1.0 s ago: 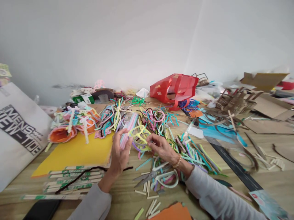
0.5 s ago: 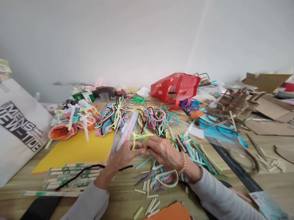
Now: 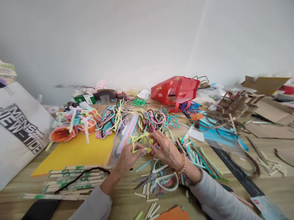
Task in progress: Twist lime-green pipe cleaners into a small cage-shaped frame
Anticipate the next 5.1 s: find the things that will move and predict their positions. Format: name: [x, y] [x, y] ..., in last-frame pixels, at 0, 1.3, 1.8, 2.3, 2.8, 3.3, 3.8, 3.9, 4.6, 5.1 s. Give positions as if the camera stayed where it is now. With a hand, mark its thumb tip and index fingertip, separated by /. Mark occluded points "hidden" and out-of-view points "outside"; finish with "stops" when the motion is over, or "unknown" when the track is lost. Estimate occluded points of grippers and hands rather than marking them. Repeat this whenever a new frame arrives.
lime-green pipe cleaner cage frame: [142, 143] [138, 143] [140, 145] [142, 146] [142, 146] [143, 147] [135, 140] [134, 138] [139, 144] [139, 145]
left hand: [145, 149]/[145, 153] [146, 152]/[149, 149] [145, 158]/[153, 152] [145, 160]/[153, 154] [146, 160]/[152, 154] [146, 161]/[152, 155] [141, 149]/[144, 147] [139, 145]/[142, 144] [143, 149]/[145, 149] [143, 150]/[145, 151]
right hand: [150, 146]/[148, 142] [152, 140]/[149, 138] [151, 142]/[146, 145] [153, 145]/[149, 148] [151, 148]/[152, 158] [151, 148]/[148, 152] [153, 138]/[150, 135] [153, 139]/[150, 137] [149, 146]/[147, 148] [148, 148]/[148, 150]

